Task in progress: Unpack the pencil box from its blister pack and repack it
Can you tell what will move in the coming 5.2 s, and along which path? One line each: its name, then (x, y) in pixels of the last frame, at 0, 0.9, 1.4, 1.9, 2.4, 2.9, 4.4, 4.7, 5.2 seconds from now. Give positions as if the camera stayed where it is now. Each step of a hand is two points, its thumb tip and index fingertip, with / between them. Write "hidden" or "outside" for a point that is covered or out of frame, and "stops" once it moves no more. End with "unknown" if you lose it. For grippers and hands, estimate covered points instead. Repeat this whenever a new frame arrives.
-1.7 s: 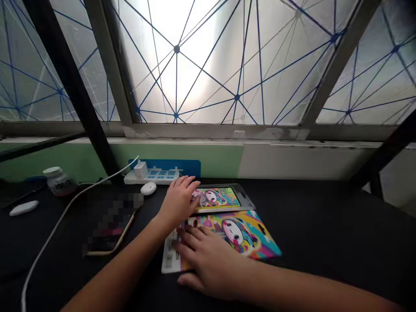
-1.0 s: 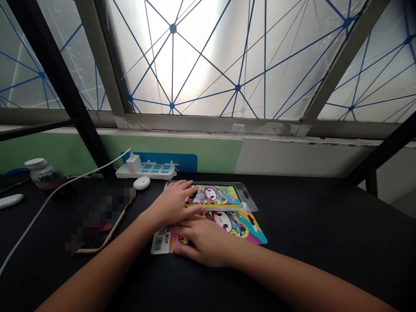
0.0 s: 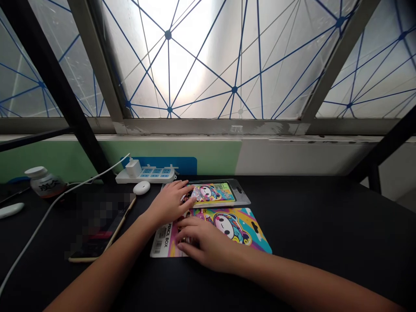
colorful cartoon pencil box: (203, 193) (206, 194) (206, 189) (207, 245) (209, 245) (215, 252) (208, 242) stops
printed cardboard backing card: (212, 231) (203, 232) stops
left hand: (195, 199)/(195, 187) (196, 198)/(195, 184) (187, 196)/(188, 182) (170, 266)/(176, 233) (169, 261)/(171, 223) (168, 262)/(159, 216) (173, 258)/(160, 217) (167, 247)/(165, 217) (167, 253)/(173, 222)
right hand: (179, 248)/(173, 245) (219, 198)/(219, 185) (228, 192)/(225, 183) (253, 259)/(245, 251) (255, 272)/(243, 242) (258, 240)/(249, 222) (202, 230)/(206, 225) (202, 229)/(206, 224) (201, 223)/(204, 218)

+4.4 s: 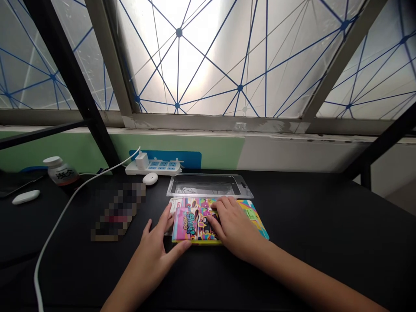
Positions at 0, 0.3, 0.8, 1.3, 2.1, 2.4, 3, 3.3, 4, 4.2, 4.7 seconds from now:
colorful cartoon pencil box: (214, 225) (213, 223) (215, 223) (214, 235) (218, 223) (220, 171) (210, 186) (208, 186) (203, 184) (200, 186) (197, 195)
printed cardboard backing card: (212, 205) (212, 205) (212, 205) (212, 205) (212, 205) (212, 205) (212, 205) (215, 214) (225, 220) (229, 229) (262, 205)
clear plastic blister tray: (209, 185) (209, 185) (209, 185) (209, 185) (209, 185) (209, 185) (209, 185) (214, 185) (206, 184) (203, 184) (200, 193)
left hand: (184, 237)/(171, 203) (180, 228)/(176, 204) (181, 231)/(184, 208) (182, 232)/(178, 208) (186, 226)/(182, 204) (200, 176)/(189, 158) (195, 189)/(185, 179) (211, 193)/(203, 175) (207, 183)/(204, 177) (203, 188)/(201, 179) (202, 198)/(204, 187)
right hand: (209, 215)/(212, 212) (209, 214)/(212, 211) (209, 209)/(211, 205) (268, 300)/(244, 235) (259, 238)/(254, 208) (250, 190)/(250, 171) (237, 194)/(232, 183) (226, 234)/(216, 220) (224, 217)/(223, 203) (225, 215)/(231, 214) (253, 191)/(263, 201)

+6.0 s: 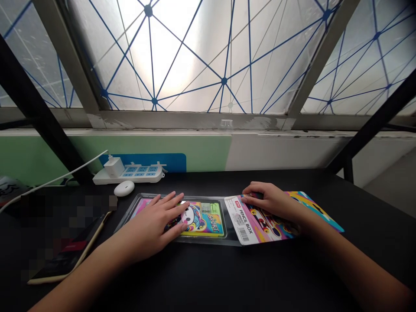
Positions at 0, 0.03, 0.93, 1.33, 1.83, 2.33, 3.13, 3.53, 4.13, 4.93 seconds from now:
colorful cartoon pencil box: (185, 218) (185, 218) (195, 221) (195, 221) hidden hidden hidden (200, 202) (203, 212) (200, 207)
printed cardboard backing card: (281, 220) (281, 220) (273, 223) (263, 220) (209, 220) (208, 219) (210, 216) (202, 194) (205, 233) (203, 185)
clear plastic blister tray: (188, 220) (188, 220) (200, 224) (196, 223) hidden hidden hidden (200, 205) (205, 214) (201, 207)
left hand: (186, 225)/(191, 204) (186, 225)/(191, 204) (176, 192)/(183, 190) (155, 185)/(172, 179) (144, 182)/(169, 179) (158, 202)/(161, 175) (161, 183)/(169, 183) (156, 187)/(172, 196) (186, 228)/(185, 197) (173, 196)/(168, 174)
right hand: (242, 198)/(244, 200) (242, 198)/(243, 200) (235, 198)/(238, 203) (238, 209)/(235, 192) (164, 211)/(175, 204) (229, 200)/(227, 195) (238, 200)/(240, 194) (242, 208)/(250, 207) (232, 230)/(223, 206) (236, 208)/(238, 180)

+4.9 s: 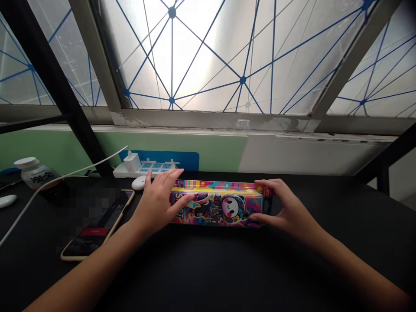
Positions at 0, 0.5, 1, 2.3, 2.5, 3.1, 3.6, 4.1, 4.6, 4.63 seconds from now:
colorful cartoon pencil box: (216, 207) (220, 207) hidden (209, 205) (209, 205) (197, 202) (196, 196) (204, 195) (207, 197) (207, 197)
printed cardboard backing card: (218, 185) (221, 199) (217, 206) (268, 208) (279, 213) (282, 208) (264, 262) (215, 235) (218, 239) (218, 238)
clear plastic blister tray: (218, 206) (223, 209) hidden (212, 208) (211, 207) (201, 203) (201, 197) (208, 196) stops
left hand: (189, 193)/(184, 172) (198, 216)/(198, 202) (206, 233)/(207, 201) (202, 228)/(196, 190) (205, 227)/(205, 195) (191, 206)/(191, 197) (190, 203)/(194, 191) (197, 214)/(199, 192) (198, 209)/(202, 193) (198, 208)/(202, 193)
right hand: (252, 211)/(255, 183) (246, 207)/(253, 198) (233, 235)/(222, 207) (253, 217)/(246, 205) (237, 237)/(227, 200) (257, 211)/(232, 200) (216, 279)/(192, 256) (171, 270)/(158, 239) (169, 270)/(161, 241) (170, 269)/(162, 244)

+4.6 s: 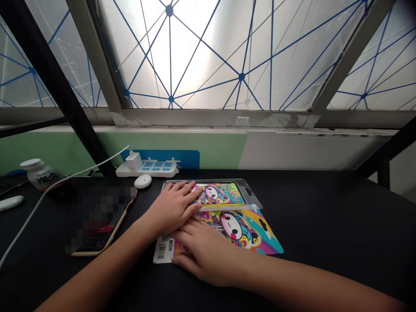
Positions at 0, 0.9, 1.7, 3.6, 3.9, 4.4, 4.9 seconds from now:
colorful cartoon pencil box: (208, 193) (206, 194) (207, 192) (215, 254) (217, 255) (224, 254) (210, 249)
printed cardboard backing card: (220, 233) (212, 219) stops
left hand: (199, 204)/(203, 190) (198, 199)/(197, 181) (185, 192)/(183, 174) unknown
right hand: (174, 262)/(166, 239) (227, 201)/(224, 185) (235, 194)/(232, 187) (280, 240)/(263, 228) (272, 268)/(264, 232) (267, 243)/(266, 242) (219, 233)/(215, 221)

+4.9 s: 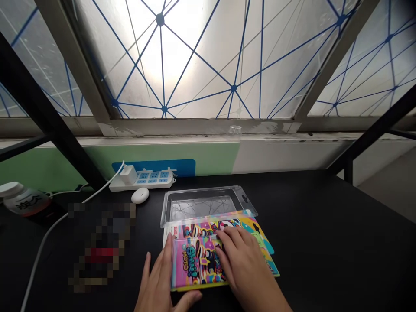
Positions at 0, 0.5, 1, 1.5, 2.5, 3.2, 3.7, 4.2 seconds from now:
colorful cartoon pencil box: (214, 262) (217, 260) (216, 262) (220, 260) (218, 246) (207, 205) (210, 205) (202, 199)
printed cardboard backing card: (212, 232) (212, 232) (212, 232) (212, 232) (212, 232) (212, 232) (222, 244) (232, 255)
left hand: (183, 279)/(170, 238) (180, 274)/(171, 233) (165, 284)/(174, 247) (167, 278)/(171, 244) (167, 263)/(163, 234) (192, 221)/(180, 203) (213, 215)/(204, 195) (209, 201)/(200, 186)
right hand: (222, 247)/(217, 234) (220, 241)/(215, 234) (240, 308)/(236, 285) (267, 298)/(253, 239) (270, 260)/(266, 234) (237, 221)/(233, 202) (228, 274)/(217, 244) (232, 265)/(225, 244)

